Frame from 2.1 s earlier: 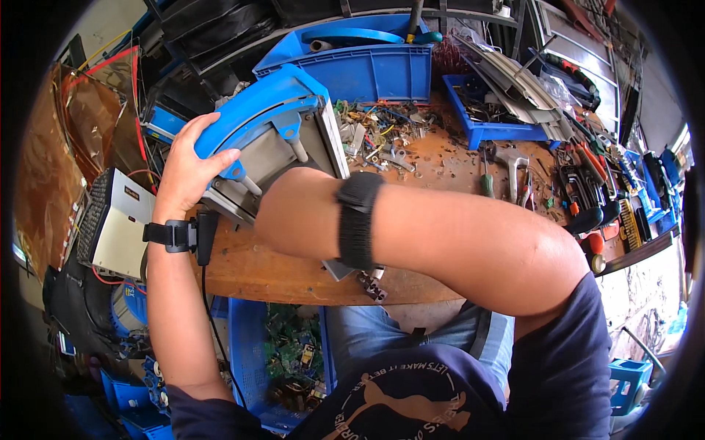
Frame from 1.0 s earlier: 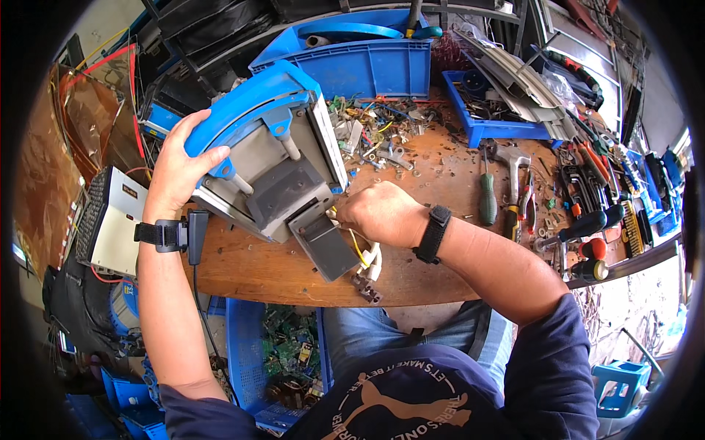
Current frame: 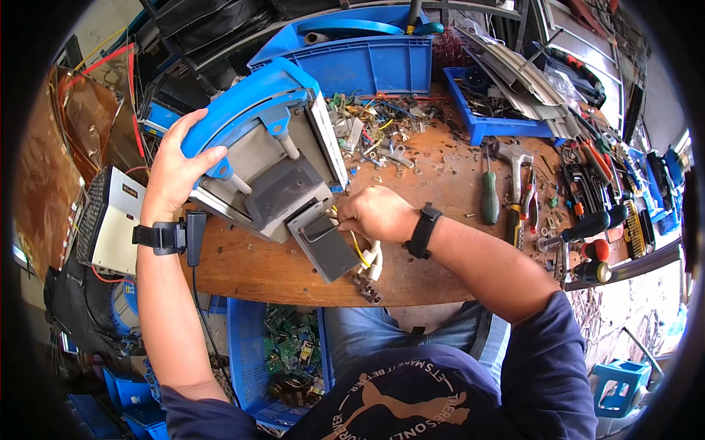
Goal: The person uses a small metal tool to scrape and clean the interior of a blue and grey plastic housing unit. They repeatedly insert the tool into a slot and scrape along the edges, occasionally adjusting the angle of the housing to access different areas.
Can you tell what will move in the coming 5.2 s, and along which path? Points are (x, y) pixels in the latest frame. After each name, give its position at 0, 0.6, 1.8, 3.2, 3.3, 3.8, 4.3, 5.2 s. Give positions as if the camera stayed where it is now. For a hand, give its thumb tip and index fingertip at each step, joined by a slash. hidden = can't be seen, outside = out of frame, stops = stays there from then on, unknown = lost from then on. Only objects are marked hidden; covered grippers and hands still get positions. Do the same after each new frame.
left hand: (221, 152)/(204, 114) (219, 151)/(203, 113) (224, 155)/(205, 115) (219, 152)/(204, 112) (219, 152)/(204, 112) (222, 153)/(205, 113) (220, 153)/(204, 112) (204, 157)/(199, 115)
right hand: (347, 227)/(349, 225) (346, 232)/(348, 226) (282, 247)/(285, 240) (354, 226)/(348, 225) (355, 225)/(348, 223) (352, 225)/(350, 222) (347, 226)/(347, 220) (318, 213)/(317, 207)

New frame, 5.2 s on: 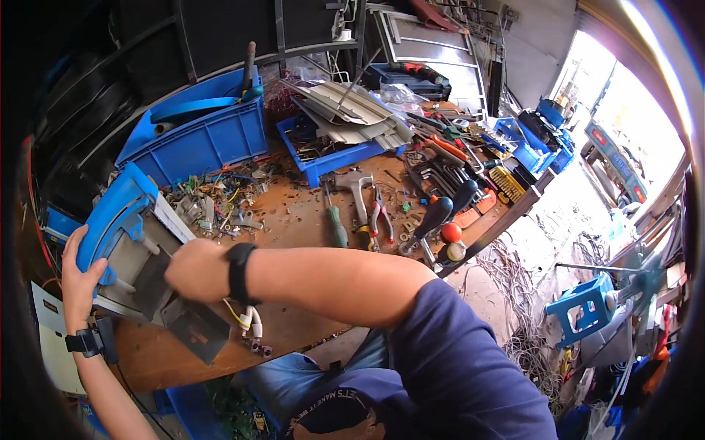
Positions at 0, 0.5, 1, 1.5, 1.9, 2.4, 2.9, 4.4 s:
blue and grey housing unit: (138, 244) (135, 239) (146, 227) (139, 236) (132, 247) (133, 250) (129, 249) (127, 248)
left hand: (95, 265)/(84, 227) (95, 265)/(82, 227) (105, 263)/(88, 227) (97, 265)/(84, 224) (91, 264)/(81, 227) (89, 254)/(80, 222) (84, 252)/(76, 228) (76, 245)/(71, 228)
right hand: (192, 294)/(190, 289) (142, 341)/(142, 331) (156, 358)/(150, 348) (159, 359)/(157, 349) (176, 337)/(180, 331) (336, 349)/(337, 353) (412, 356)/(398, 362) (457, 236)/(466, 250)

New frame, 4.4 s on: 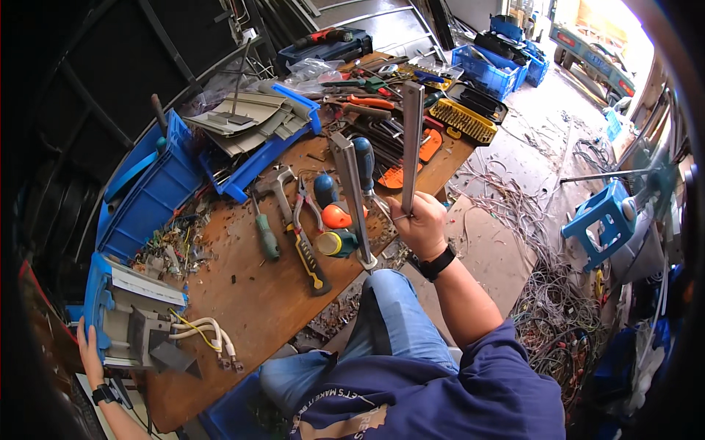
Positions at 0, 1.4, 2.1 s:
small metal hex key: (397, 218) (196, 342) (168, 335)
left hand: (88, 329)/(82, 317) (100, 319)/(85, 309) (102, 312)/(87, 304)
right hand: (390, 201)/(407, 213) (205, 338)/(205, 334) (174, 339)/(179, 330)

